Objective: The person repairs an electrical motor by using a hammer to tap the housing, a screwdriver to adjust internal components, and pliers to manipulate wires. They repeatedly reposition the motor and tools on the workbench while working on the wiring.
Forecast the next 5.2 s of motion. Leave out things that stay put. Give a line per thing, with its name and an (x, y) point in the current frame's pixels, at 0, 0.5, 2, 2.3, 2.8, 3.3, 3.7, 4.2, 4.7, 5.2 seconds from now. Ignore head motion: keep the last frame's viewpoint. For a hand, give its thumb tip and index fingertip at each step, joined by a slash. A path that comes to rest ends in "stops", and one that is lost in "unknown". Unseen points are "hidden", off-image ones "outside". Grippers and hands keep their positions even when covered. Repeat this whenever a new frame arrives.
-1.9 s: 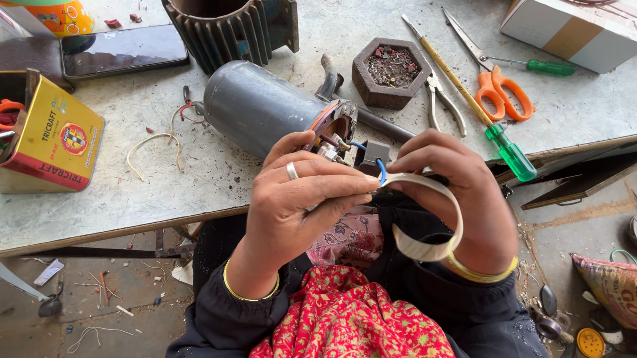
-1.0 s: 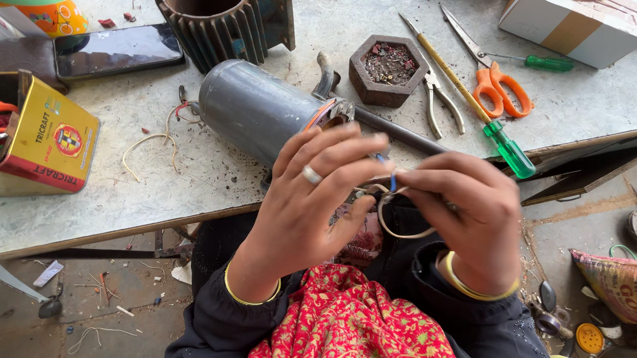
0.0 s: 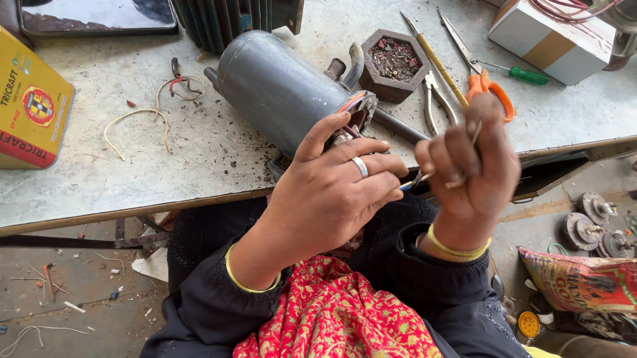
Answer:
white wire: (453, 182) (413, 208) (408, 239) (404, 262) (376, 232) (377, 245) (375, 241) (371, 239) (378, 235) (377, 237)
left hand: (399, 193)/(390, 185) (401, 186)/(386, 186) (392, 190)/(389, 177) (389, 189)/(379, 181) (395, 186)/(383, 180) (398, 192)/(378, 182) (402, 196)/(390, 184) (390, 197)/(387, 194) (379, 187)/(379, 190) (382, 196)/(378, 199)
right hand: (506, 116)/(481, 136) (412, 194)/(439, 183) (403, 184)/(409, 179) (402, 183)/(403, 174) (400, 167)/(411, 162) (397, 182)/(406, 166) (407, 182)/(414, 167) (444, 199)/(439, 192) (417, 201)/(417, 193) (414, 197)/(424, 200)

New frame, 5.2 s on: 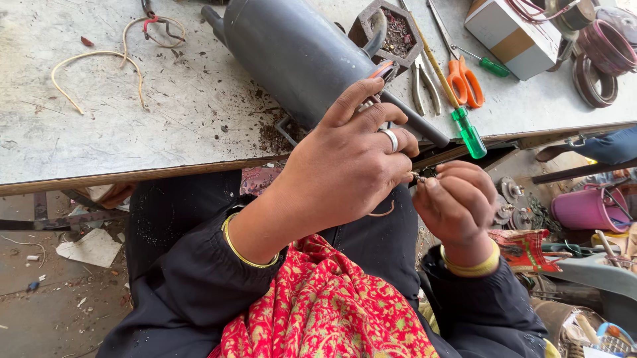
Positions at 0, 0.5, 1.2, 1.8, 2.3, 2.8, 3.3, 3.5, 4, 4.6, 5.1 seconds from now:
white wire: (386, 212) (381, 205) (382, 211) (382, 204) (386, 214) (383, 201) (414, 184) (422, 177) (419, 184) (484, 203) (458, 193)
left hand: (402, 171)/(394, 174) (398, 169)/(391, 172) (403, 177)/(400, 180) (398, 173)/(391, 177) (409, 181)/(399, 180) (396, 176)/(393, 177) (405, 173)/(416, 164) (407, 172)/(412, 166) (402, 170)/(410, 167) (414, 173)/(422, 167) (411, 169)/(419, 168)
right hand: (417, 175)/(432, 177) (424, 185)/(417, 168) (426, 192)/(436, 180) (413, 194)/(405, 205) (422, 188)/(419, 175) (411, 194)/(401, 201) (418, 173)/(429, 156) (383, 193)/(419, 164) (405, 193)/(416, 190) (441, 189)/(433, 178) (417, 165)/(420, 150)

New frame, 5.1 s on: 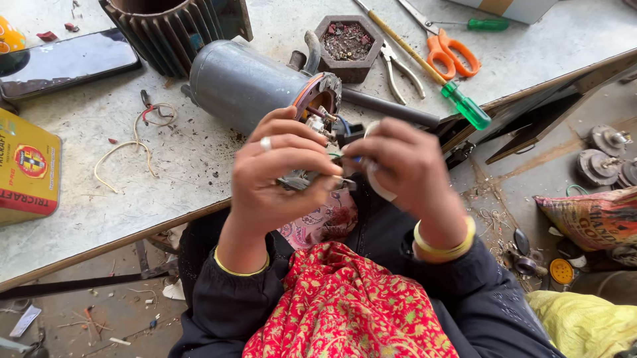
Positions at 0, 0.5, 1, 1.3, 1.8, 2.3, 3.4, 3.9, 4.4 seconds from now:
grey cylindrical motor: (261, 92) (261, 92) (261, 92) (261, 92) (245, 93) (253, 88) (265, 71) (265, 71) (277, 69)
white wire: (376, 181) (427, 129) (433, 165) (455, 110) (482, 41) stops
small black box component: (351, 135) (351, 135) (351, 135) (351, 135) (351, 135) (343, 119) (331, 136) (372, 143) (469, 26)
left hand: (331, 170)/(330, 168) (326, 180)/(323, 174) (389, 180)/(387, 168) (358, 142)/(354, 127) (312, 121)/(297, 75) (300, 113)/(308, 84) (353, 164)/(321, 108) (353, 161)/(351, 130) (326, 130)/(297, 77)
right hand: (364, 161)/(355, 147) (455, 107)/(451, 94) (392, 177)/(391, 168) (504, 38)/(502, 38) (487, 65)/(494, 40) (350, 133)/(343, 97) (351, 147)/(346, 116) (366, 187)/(372, 117) (447, 66)/(462, 36)

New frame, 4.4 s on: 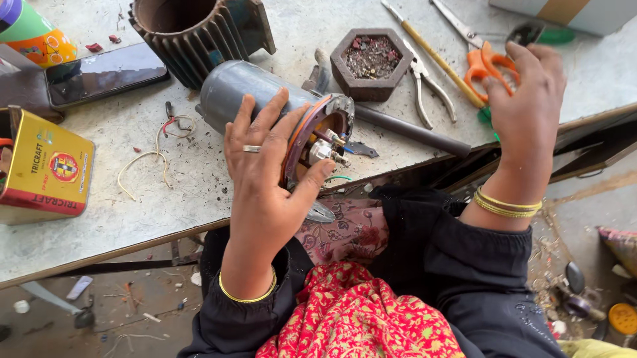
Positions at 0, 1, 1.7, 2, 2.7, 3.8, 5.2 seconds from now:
grey cylindrical motor: (271, 111) (267, 112) (284, 111) (293, 106) (291, 107) (274, 109) (276, 109)
white wire: (531, 65) (531, 65) (531, 65) (531, 65) (633, 39) hidden hidden
small black box component: (524, 36) (553, 31) (553, 31) (553, 31) (553, 31) (469, 179) hidden
short blue wire: hidden (334, 140) (484, 90) (545, 70) stops
left hand: (334, 165)/(301, 111) (299, 144)/(300, 111) (314, 147)/(314, 111) (322, 146)/(322, 112) (323, 144)/(321, 112) (316, 145)/(316, 111) (302, 149)/(302, 111)
right hand: (496, 80)/(516, 45) (351, 133)/(346, 126) (575, 41)/(580, 28) (568, 78)/(558, 55) (582, 79)/(576, 44) (518, 171)/(502, 164) (339, 160)/(330, 136)

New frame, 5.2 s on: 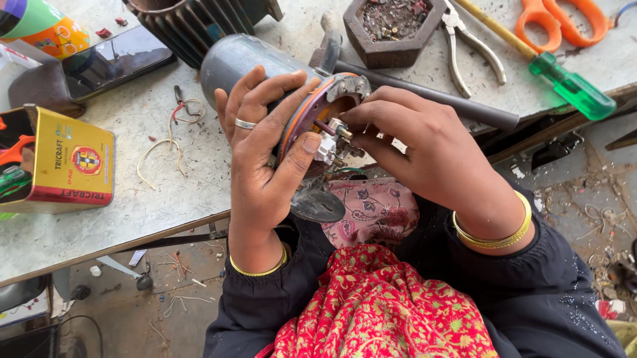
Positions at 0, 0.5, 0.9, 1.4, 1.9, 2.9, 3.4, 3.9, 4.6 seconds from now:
metal pliers: (465, 42) (465, 42) (465, 42) (461, 34) (468, 30) (384, 191) (367, 192) (358, 198) (361, 194)
left hand: (315, 136)/(313, 91) (314, 139)/(312, 97) (315, 143)/(312, 106) (291, 152)/(295, 116) (293, 150)/(297, 115) (299, 147)/(306, 109) (290, 157)/(301, 119) (288, 156)/(297, 120) (293, 156)/(302, 117)
right hand: (360, 145)/(347, 119) (355, 151)/(355, 126) (454, 89)/(453, 67) (484, 61)/(481, 39) (516, 55)/(503, 42) (399, 203)/(388, 171) (386, 207)/(373, 184) (384, 216)/(363, 196) (384, 211)/(369, 198)

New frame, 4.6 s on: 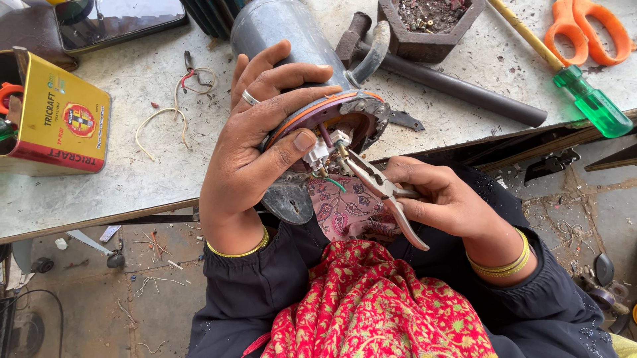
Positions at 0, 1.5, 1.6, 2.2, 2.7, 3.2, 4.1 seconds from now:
grey cylindrical motor: (302, 74) (300, 72) (302, 71) (302, 74) (303, 75) (306, 72) (318, 76)
metal pliers: (382, 189) (378, 176) (379, 176) (373, 179) (363, 197) (353, 189) (402, 186)
left hand: (316, 140)/(331, 98) (360, 172)/(351, 100) (357, 171)/(349, 100) (309, 131)/(340, 105) (307, 132)/(332, 108) (306, 126)/(328, 106) (327, 120)/(346, 93)
right hand: (395, 208)/(379, 194) (391, 210)/(387, 175) (392, 208)/(384, 176) (379, 204)/(378, 175) (384, 226)/(364, 198) (351, 216)/(359, 182) (391, 202)/(393, 186)

